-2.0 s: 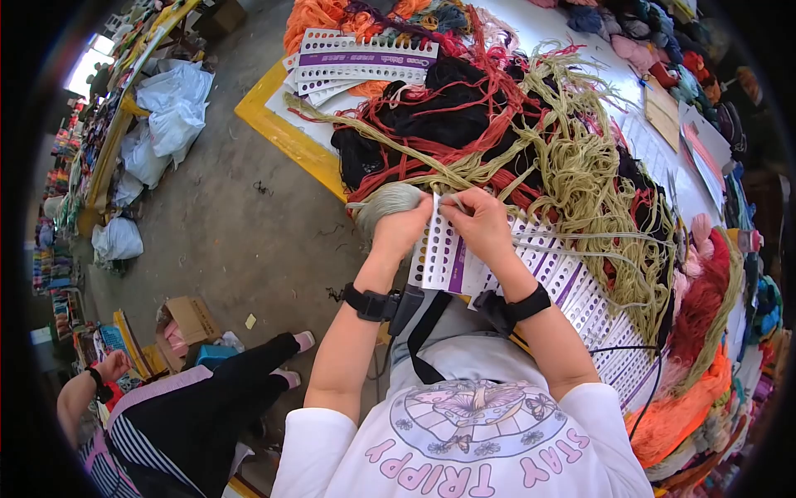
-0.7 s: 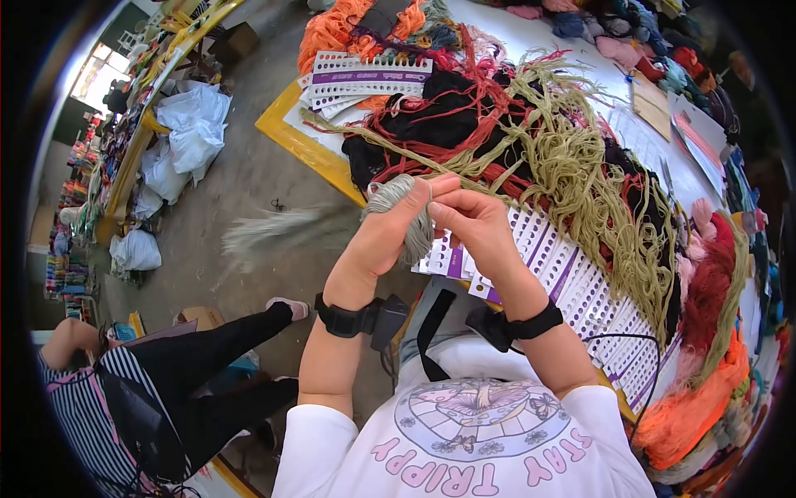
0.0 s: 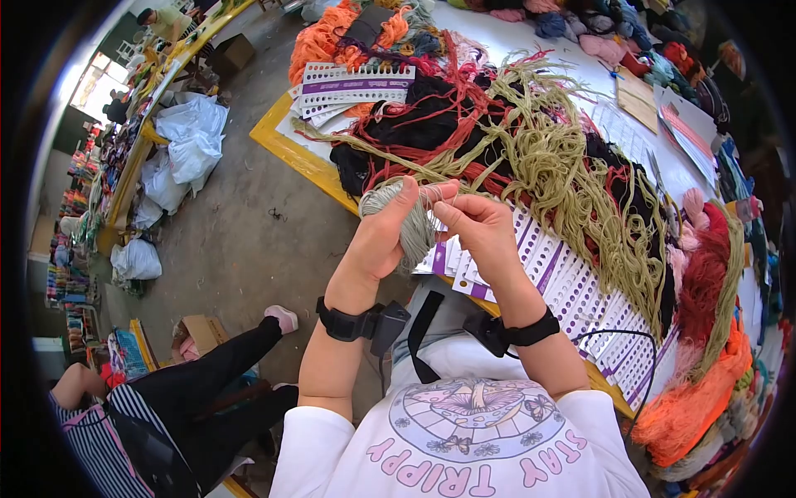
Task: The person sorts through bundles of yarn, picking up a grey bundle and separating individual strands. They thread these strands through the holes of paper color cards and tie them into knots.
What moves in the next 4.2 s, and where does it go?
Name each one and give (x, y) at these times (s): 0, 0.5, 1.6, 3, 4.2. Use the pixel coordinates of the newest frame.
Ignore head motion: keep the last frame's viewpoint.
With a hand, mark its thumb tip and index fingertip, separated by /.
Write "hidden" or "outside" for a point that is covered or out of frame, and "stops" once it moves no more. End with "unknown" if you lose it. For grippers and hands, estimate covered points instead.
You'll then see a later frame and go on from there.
grey yarn bundle: (405, 217) (401, 216) (295, 223) (382, 194) (368, 202)
left hand: (403, 173)/(450, 187) (397, 173)/(444, 185) (306, 201)/(313, 210) (414, 188)/(419, 191) (369, 168)/(414, 178)
right hand: (440, 206)/(435, 206) (434, 205)/(431, 206) (609, 148)/(598, 151) (446, 202)/(449, 197) (415, 207)/(411, 203)

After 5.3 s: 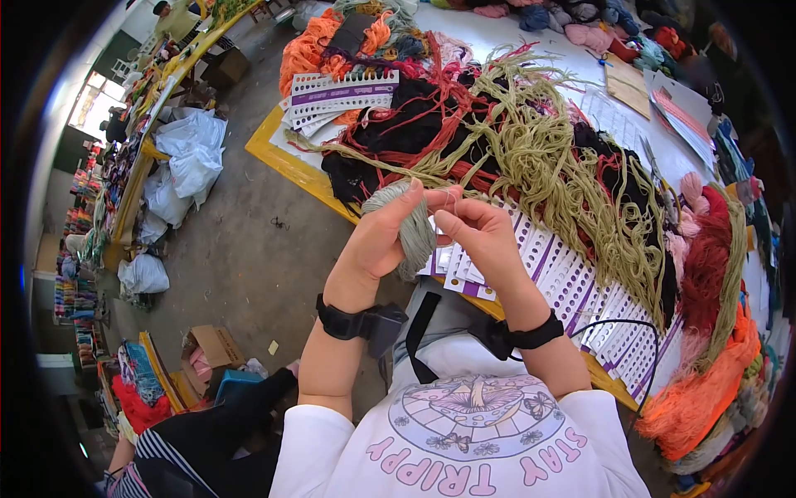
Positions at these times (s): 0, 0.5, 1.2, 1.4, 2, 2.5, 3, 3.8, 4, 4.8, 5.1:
grey yarn bundle: (405, 218) (409, 218) (404, 221) (396, 217) (372, 222) (276, 255) (387, 204) (394, 202) (387, 201) (253, 190) (352, 247)
fanned stack of white and purple hole cards: (560, 284) (560, 284) (560, 284) (560, 284) (560, 284) (560, 284) (560, 284) (560, 284) (560, 284) (560, 284) (537, 267)
grey yarn strand: hidden hidden hidden hidden (440, 217) (677, 223) (546, 219) (538, 222) (537, 222) (364, 185) (342, 172)
left hand: (409, 176)/(453, 194) (408, 175)/(451, 190) (413, 183)/(445, 192) (414, 186)/(440, 192) (358, 195)/(376, 186) (224, 228)/(234, 226) (442, 198)/(445, 198) (433, 198)/(439, 208) (425, 190)/(429, 197) (261, 165)/(273, 166) (386, 250)/(394, 261)
right hand: (448, 208)/(440, 208) (443, 213)/(438, 214) (443, 210)/(437, 213) (455, 202)/(445, 208) (476, 192)/(470, 195) (733, 194)/(733, 189) (449, 200)/(446, 197) (444, 202)/(446, 196) (446, 202)/(448, 197) (436, 210)/(448, 185) (421, 264)/(420, 229)

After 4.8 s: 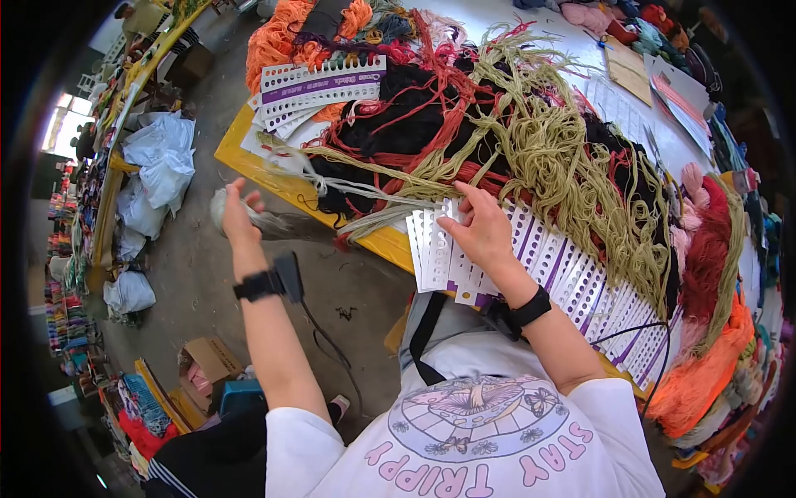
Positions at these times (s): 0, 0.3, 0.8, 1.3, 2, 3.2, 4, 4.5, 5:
grey yarn bundle: (230, 212) (353, 270) (350, 265) (320, 287) (370, 294) (399, 278) (293, 301) (389, 217) (395, 207)
fanned stack of white and purple hole cards: (557, 271) (538, 272) (511, 266) (525, 269) (553, 274) stops
grey yarn strand: (354, 189) (332, 180) stops
grey yarn strand: hidden hidden hidden hidden (405, 294) (443, 275) (624, 231) (573, 227) (568, 212)
left hand: (235, 182)/(249, 181) (392, 271)/(401, 280) (382, 257)/(380, 253) (316, 265)/(340, 260) (375, 264)/(409, 251) (423, 253)/(440, 247) (211, 304)/(217, 298) (445, 208)/(449, 208) (444, 199)/(439, 200)
right hand: (446, 223)/(457, 192) (433, 284)/(430, 247) (409, 285)/(413, 234) (416, 286)/(421, 255) (430, 273)/(422, 270) (444, 269)/(437, 265) (722, 215)/(723, 210) (464, 200)/(446, 203) (460, 196)/(457, 203)

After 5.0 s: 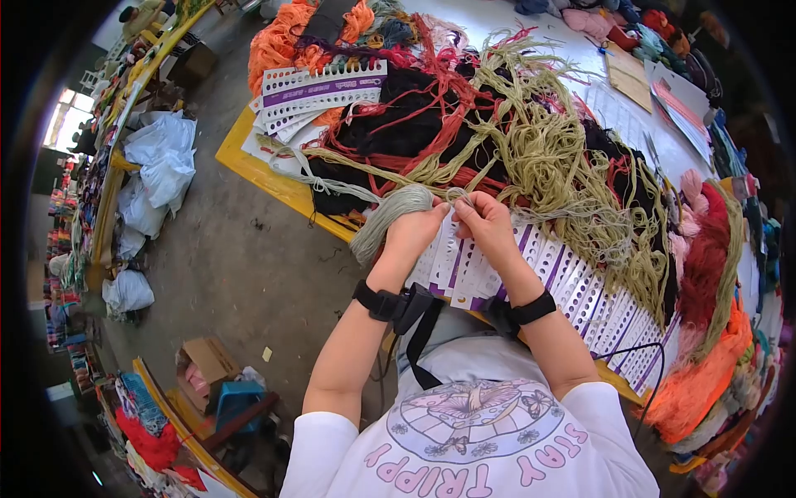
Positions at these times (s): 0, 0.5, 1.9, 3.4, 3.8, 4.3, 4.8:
grey yarn bundle: (393, 212) (392, 212) (235, 205) (405, 240) (392, 237) (380, 237) (291, 267)
grey yarn strand: (566, 219) (564, 218) (354, 192) (337, 195) stops
grey yarn strand: hidden hidden hidden (464, 227) (448, 223) (432, 225) (586, 234)
left hand: (442, 205)/(438, 206) (433, 204)/(431, 222) (241, 176)/(254, 172) (430, 213)/(459, 215) (428, 219)/(445, 215) (412, 215)/(431, 214) (210, 258)/(217, 245)
right hand: (458, 202)/(456, 209) (462, 205)/(462, 212) (458, 204)/(456, 198) (452, 236)/(446, 243) (446, 236)/(440, 237) (434, 239)/(434, 236) (690, 211)/(689, 208)

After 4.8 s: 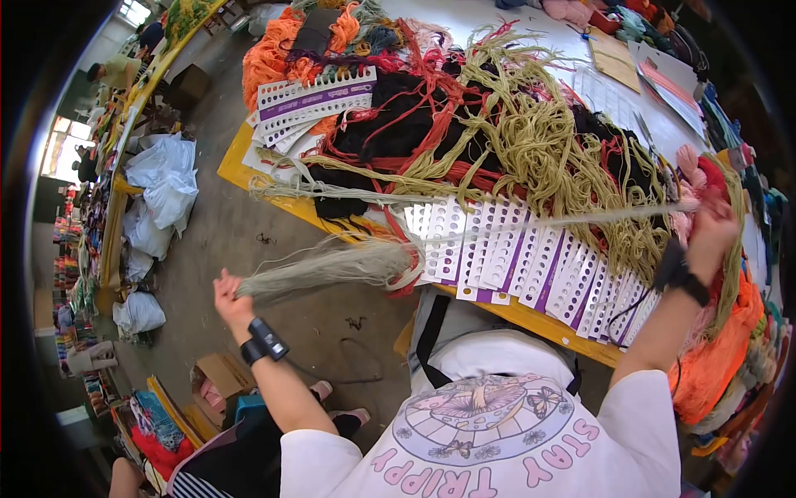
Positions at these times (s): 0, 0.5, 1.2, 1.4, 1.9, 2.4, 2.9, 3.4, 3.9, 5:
grey yarn bundle: (298, 274) (399, 216) (407, 209) (409, 211) (398, 213) (400, 212) (399, 220) (342, 205) (368, 220) (445, 246)
grey yarn strand: (585, 217) (552, 218) (565, 216) (566, 214) (561, 218) (559, 220) (555, 220) (406, 193) hidden hidden
left hand: (218, 269)/(224, 257) (453, 207)/(459, 208) (453, 201)/(448, 200) (460, 203)/(450, 199) (445, 203)/(442, 212) (448, 202)/(449, 215) (419, 188)/(427, 194) (350, 166)/(346, 173) (363, 178)/(409, 180) (453, 191)/(492, 205)
right hand: (685, 182)/(684, 179) (461, 205)/(449, 203) (470, 199)/(468, 200) (473, 195)/(470, 198) (473, 198)/(470, 199) (463, 209)/(464, 204) (460, 211)/(463, 206) (450, 219)/(464, 193) (440, 223)/(437, 212) (498, 228)/(488, 228)

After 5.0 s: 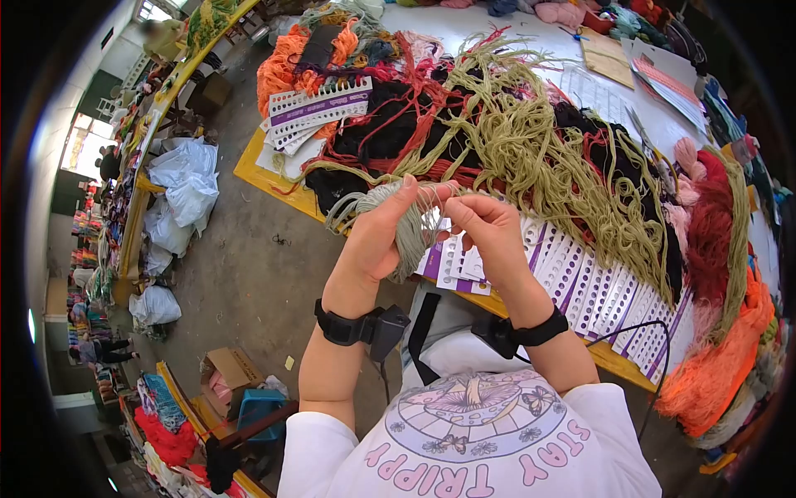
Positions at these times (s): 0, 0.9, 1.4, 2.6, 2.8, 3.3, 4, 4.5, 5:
grey yarn bundle: (400, 222) (299, 273) (393, 214) (400, 212) (394, 210) (315, 196) (410, 222) (421, 229) (415, 226)
grey yarn strand: (435, 205) (585, 234) (551, 200) (549, 197) (541, 201) (383, 183) (344, 184) stops
left hand: (404, 173)/(446, 187) (225, 253)/(229, 247) (454, 211)/(461, 207) (449, 197)/(454, 201) (422, 184)/(427, 192) (310, 155)/(309, 160) (420, 170)/(461, 182) (431, 173)/(477, 196) (420, 170)/(465, 191)
right hand: (449, 206)/(444, 207) (700, 214)/(698, 218) (464, 205)/(448, 205) (465, 210)/(464, 203) (464, 207)/(469, 207) (458, 206)/(472, 187) (462, 202)/(454, 204) (459, 215)/(454, 217) (459, 206)/(450, 209)

